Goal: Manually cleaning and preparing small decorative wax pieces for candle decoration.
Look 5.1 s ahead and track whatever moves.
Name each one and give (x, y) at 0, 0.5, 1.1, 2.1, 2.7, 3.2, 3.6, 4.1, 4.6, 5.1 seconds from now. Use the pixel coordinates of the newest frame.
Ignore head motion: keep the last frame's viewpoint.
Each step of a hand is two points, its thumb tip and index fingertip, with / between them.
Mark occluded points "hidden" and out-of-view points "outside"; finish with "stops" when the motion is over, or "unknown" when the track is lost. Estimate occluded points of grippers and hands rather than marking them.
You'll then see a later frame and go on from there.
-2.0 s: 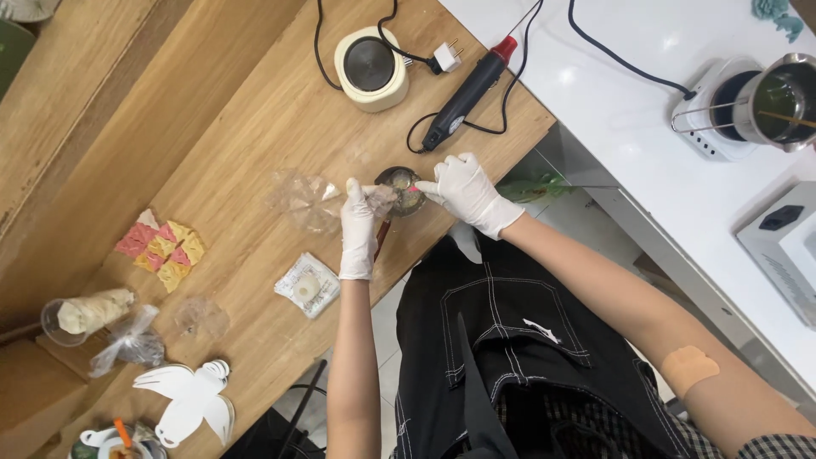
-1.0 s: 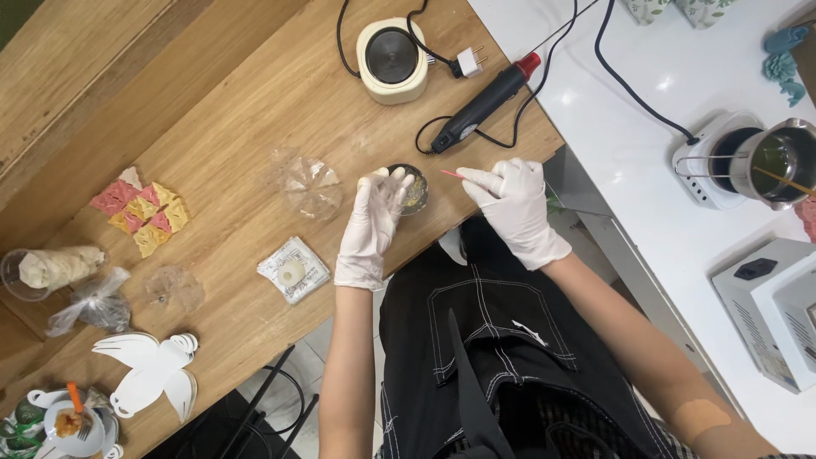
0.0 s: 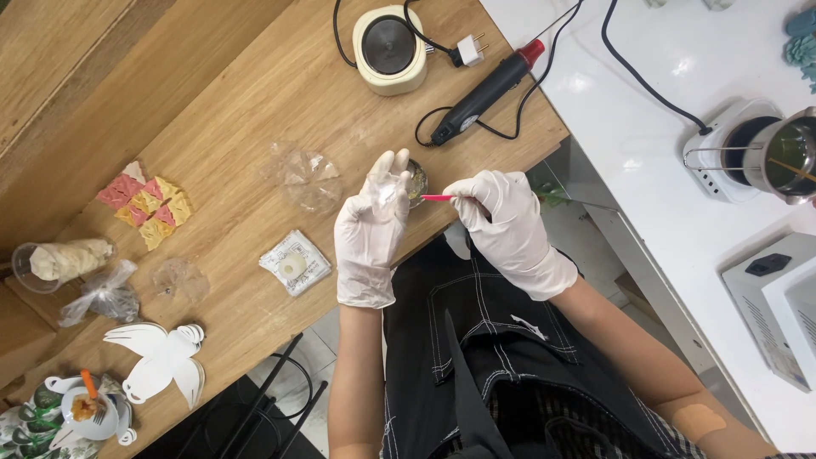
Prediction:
pink scraping tool: (440, 198) (398, 204) hidden (422, 179) (418, 159) (443, 138) (431, 173) (395, 203) stops
small clear plastic mold: (389, 190) (389, 196) (392, 214) (374, 195) (374, 191) (374, 187) (374, 184) (381, 183) (377, 183) (372, 188)
left hand: (368, 195)/(388, 156) (373, 180)/(391, 166) (392, 188)/(411, 184) (355, 178)/(370, 173) (370, 226)/(361, 217) (336, 204)/(340, 201) (342, 178)/(367, 159) (356, 180)/(376, 150) (355, 198)/(377, 151) (346, 205)/(372, 155)
right hand: (456, 197)/(452, 189) (427, 205)/(417, 199) (417, 214)/(420, 221) (433, 186)/(432, 177) (434, 162)/(421, 155) (463, 149)/(449, 136) (429, 186)/(425, 155) (408, 204)/(420, 207) (407, 201)/(420, 218) (408, 208)/(410, 209)

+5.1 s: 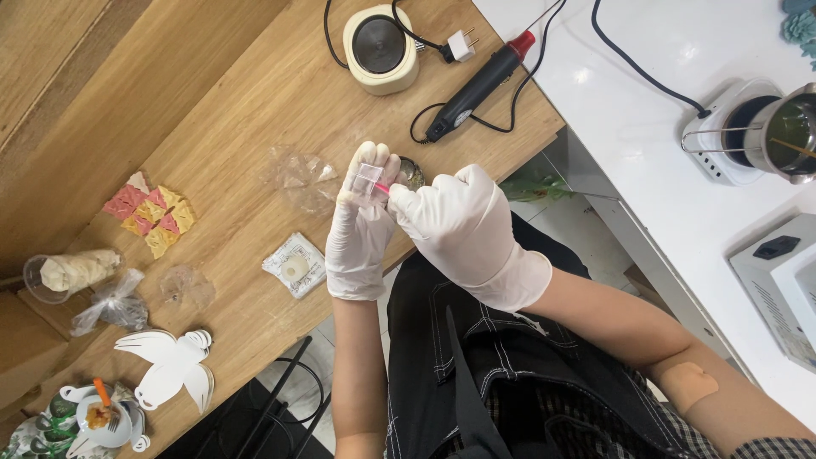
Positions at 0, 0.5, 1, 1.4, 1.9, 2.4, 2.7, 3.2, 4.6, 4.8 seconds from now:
pink scraping tool: (384, 190) (385, 190) (395, 197) (378, 179) (384, 178) (383, 171) (387, 170) (387, 170) (416, 172) (414, 169)
small clear plastic mold: (369, 181) (378, 183) (373, 182) (374, 173) (359, 172) (369, 170) (375, 167) (381, 165) (367, 177) (370, 179)
left hand: (342, 197)/(368, 149) (372, 194)/(389, 163) (343, 182)/(367, 144) (355, 181)/(378, 143) (346, 184)/(350, 156) (358, 182)/(364, 153) (364, 179)/(369, 153) (374, 176)/(384, 151) (347, 168)/(370, 162) (348, 165)/(377, 159)
right hand: (403, 198)/(404, 198) (413, 200)/(399, 185) (419, 205)/(411, 193) (402, 185)/(401, 187) (393, 186)/(399, 180) (404, 181)/(395, 169) (410, 180)/(404, 174) (409, 177)/(409, 181) (424, 177)/(426, 172) (425, 177)/(421, 168)

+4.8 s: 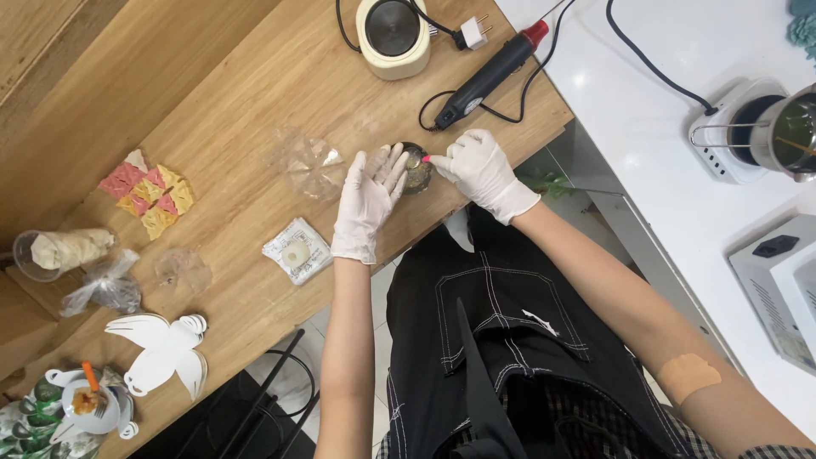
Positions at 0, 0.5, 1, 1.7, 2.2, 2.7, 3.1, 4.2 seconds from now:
pink scraping tool: (426, 159) (429, 142) (447, 161) (426, 171) (381, 193) (332, 205) (323, 197) (336, 190)
small clear plastic mold: (380, 168) (389, 166) (388, 181) (390, 191) (359, 193) (337, 197) (327, 187) (342, 183)
left hand: (358, 153)/(387, 148) (362, 150)/(390, 139) (359, 147)/(381, 166) (372, 167)/(393, 171) (332, 187)/(355, 173) (308, 190)/(335, 165) (294, 186)/(330, 154) (317, 176)/(342, 153)
right hand: (436, 168)/(433, 159) (446, 155)/(440, 138) (466, 168)/(456, 160) (434, 174)/(434, 170) (397, 202)/(385, 186) (349, 208)/(339, 194) (340, 208)/(332, 193) (341, 187)/(351, 192)

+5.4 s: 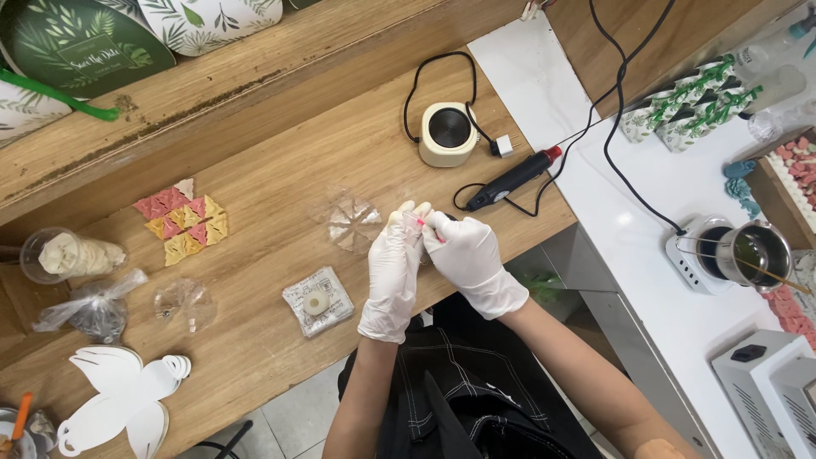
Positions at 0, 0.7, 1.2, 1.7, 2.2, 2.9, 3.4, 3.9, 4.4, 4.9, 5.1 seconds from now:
pink scraping tool: (425, 224) (421, 225) (420, 227) (419, 230) (414, 226) (417, 229) (417, 231) (412, 232) (404, 244) stops
left hand: (393, 217)/(412, 204) (388, 216)/(409, 201) (385, 217)/(406, 202) (386, 218)/(407, 204) (385, 220)/(405, 207) (382, 215)/(405, 201) (381, 218)/(405, 205) (381, 221)/(406, 209) (377, 222)/(405, 209) (387, 220)/(404, 205) (380, 218)/(403, 206)
right hand: (424, 225)/(431, 229) (418, 224)/(426, 226) (418, 224)/(429, 231) (417, 225)/(422, 225) (414, 227)/(423, 226) (417, 227)/(427, 231) (414, 231)/(420, 230) (410, 231)/(417, 231) (401, 239)/(411, 239) (399, 242)/(409, 243) (397, 245)/(406, 247)

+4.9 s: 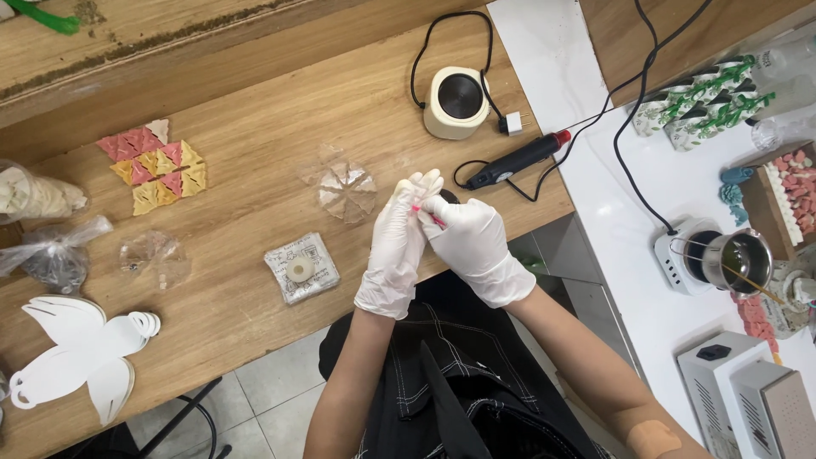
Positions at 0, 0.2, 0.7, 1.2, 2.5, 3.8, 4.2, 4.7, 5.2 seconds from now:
small clear plastic mold: (412, 203) (412, 205) (414, 201) (413, 202) (420, 212) (427, 216) (426, 215) stops
left hand: (403, 188)/(418, 174) (395, 185)/(418, 175) (393, 185)/(418, 175) (392, 188)/(417, 179) (399, 190)/(419, 192) (409, 201)/(425, 195) stops
right hand: (418, 214)/(428, 215) (415, 216)/(424, 219) (415, 216)/(423, 217) (413, 220)/(421, 220) (444, 212)/(445, 202) (438, 208)/(447, 213) (441, 210)/(452, 214) (439, 205)/(443, 200) (434, 219)/(438, 214)

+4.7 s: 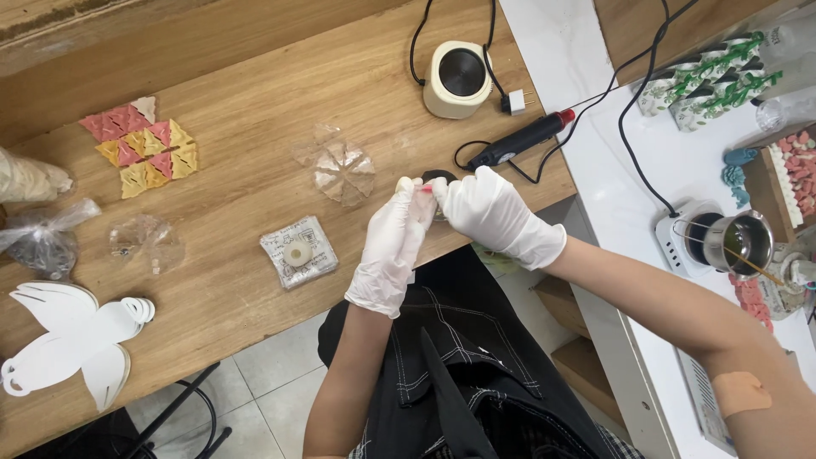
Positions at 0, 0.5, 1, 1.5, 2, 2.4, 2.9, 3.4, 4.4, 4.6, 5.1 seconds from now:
pink scraping tool: (427, 189) (427, 197) (436, 187) (435, 177) (429, 181) (425, 182) (429, 171) (423, 188) (415, 188) stops
small clear plastic mold: (421, 200) (423, 204) (426, 196) (427, 187) (424, 187) (421, 184) (420, 176) (421, 182) (409, 180) stops
left hand: (404, 183)/(422, 182) (408, 188)/(424, 178) (407, 184)/(426, 166) (408, 179)/(424, 158) (407, 177)/(421, 154) (403, 176)/(417, 154) (402, 172)/(415, 149) (404, 174)/(417, 152) (392, 174)/(409, 145) stops
right hand: (444, 189)/(447, 184) (438, 204)/(441, 199) (446, 187)/(445, 189) (444, 178)/(445, 173) (437, 183)/(443, 179) (435, 182)/(443, 184) (435, 174)/(445, 176) (433, 186)/(445, 190) (425, 190)/(434, 188) (422, 194)/(441, 202) (425, 191)/(440, 200)

